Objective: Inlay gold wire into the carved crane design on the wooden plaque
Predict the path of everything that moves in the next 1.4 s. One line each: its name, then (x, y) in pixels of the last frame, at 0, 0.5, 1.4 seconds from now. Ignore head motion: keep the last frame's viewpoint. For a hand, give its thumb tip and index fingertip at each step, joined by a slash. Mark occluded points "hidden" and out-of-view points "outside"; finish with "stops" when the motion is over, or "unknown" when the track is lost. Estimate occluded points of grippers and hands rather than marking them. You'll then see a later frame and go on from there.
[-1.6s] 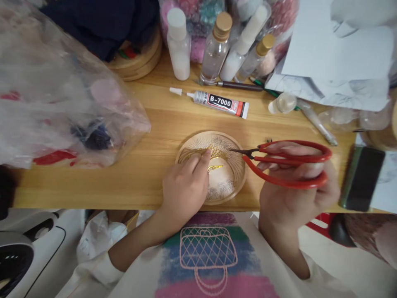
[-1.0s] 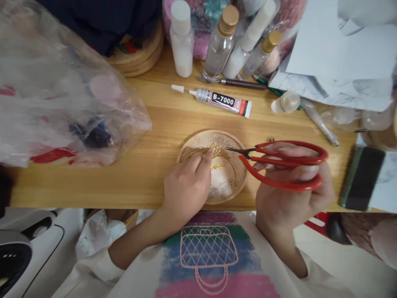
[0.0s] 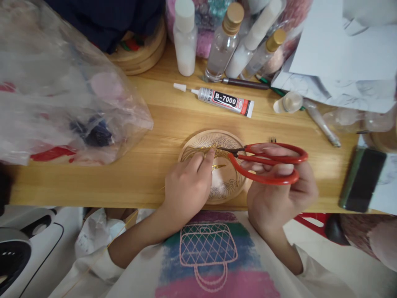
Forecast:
red-handled scissors: (261, 160) (255, 157) (252, 156)
right hand: (280, 161)/(267, 155) (269, 158)/(260, 151) (259, 154)/(253, 151)

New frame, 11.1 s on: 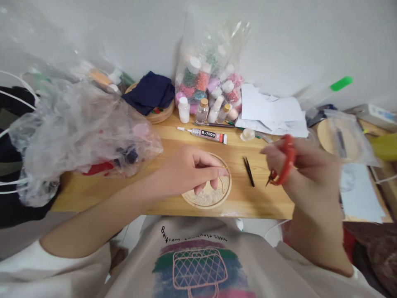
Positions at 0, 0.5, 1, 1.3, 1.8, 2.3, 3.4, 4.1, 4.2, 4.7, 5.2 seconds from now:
thin gold wire: (222, 181) (227, 181) (228, 180) (223, 178) (212, 175) (212, 175) hidden hidden hidden hidden hidden
left hand: (228, 173)/(218, 190) (228, 173)/(226, 180) (232, 177)/(222, 189) (226, 183)/(216, 194) (204, 186)/(200, 196) (202, 187)/(198, 197) (228, 145)/(216, 150) (162, 173)/(166, 159) (168, 175)/(171, 164) (182, 161)/(182, 158) (195, 144)/(193, 149)

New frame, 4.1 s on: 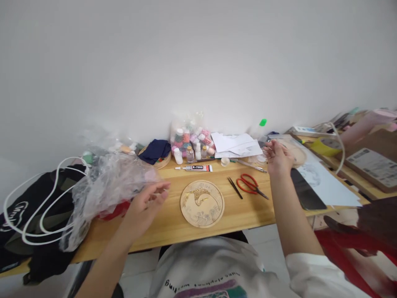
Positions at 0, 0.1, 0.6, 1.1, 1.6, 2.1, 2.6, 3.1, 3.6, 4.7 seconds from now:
black tweezers: (235, 188) (235, 188) (235, 188) (231, 182) (219, 186) stops
left hand: (169, 190)/(170, 186) (173, 194)/(174, 190) (181, 189)/(182, 189) (190, 176)/(189, 180) (201, 194)/(202, 186) (208, 212)/(212, 193) (208, 212)/(211, 194) (208, 212)/(212, 194) (208, 212)/(212, 194) (206, 201)/(210, 191)
right hand: (271, 137)/(269, 142) (273, 135)/(268, 139) (259, 162)/(257, 162) (236, 189)/(236, 190) (226, 193)/(224, 192) (224, 197)/(222, 192) stops

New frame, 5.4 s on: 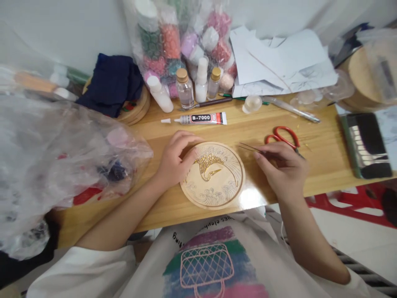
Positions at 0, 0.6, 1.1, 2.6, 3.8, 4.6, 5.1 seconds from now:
black tweezers: (259, 151) (245, 137) hidden hidden hidden hidden hidden
B-7000 glue tube: (202, 118) (203, 119) (208, 108) (233, 128) (230, 128) (233, 127) (234, 127)
left hand: (198, 150)/(203, 144) (193, 132)/(195, 115) (199, 124)/(203, 109) (218, 112)/(202, 129) (221, 119)/(216, 130) stops
right hand: (253, 154)/(254, 151) (224, 137)/(228, 143) (206, 120)/(207, 134) (223, 109)/(224, 129) (221, 107)/(221, 129) (227, 110)/(223, 128) (227, 109)/(224, 127)

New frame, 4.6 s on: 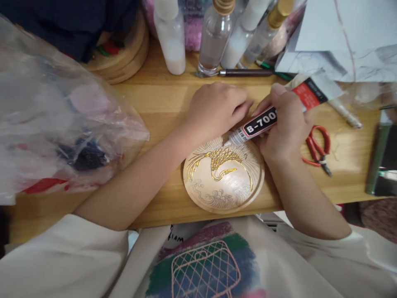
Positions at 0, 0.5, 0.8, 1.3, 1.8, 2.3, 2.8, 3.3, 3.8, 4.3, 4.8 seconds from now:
right hand: (272, 88)/(260, 116) (273, 87)/(260, 115) (271, 89)/(260, 116) (272, 89)/(262, 115) (272, 91)/(262, 115) (273, 87)/(263, 116) (271, 93)/(262, 115) (273, 89)/(263, 115) (270, 91)/(260, 117) (267, 93)/(260, 119) (264, 94)/(256, 121)

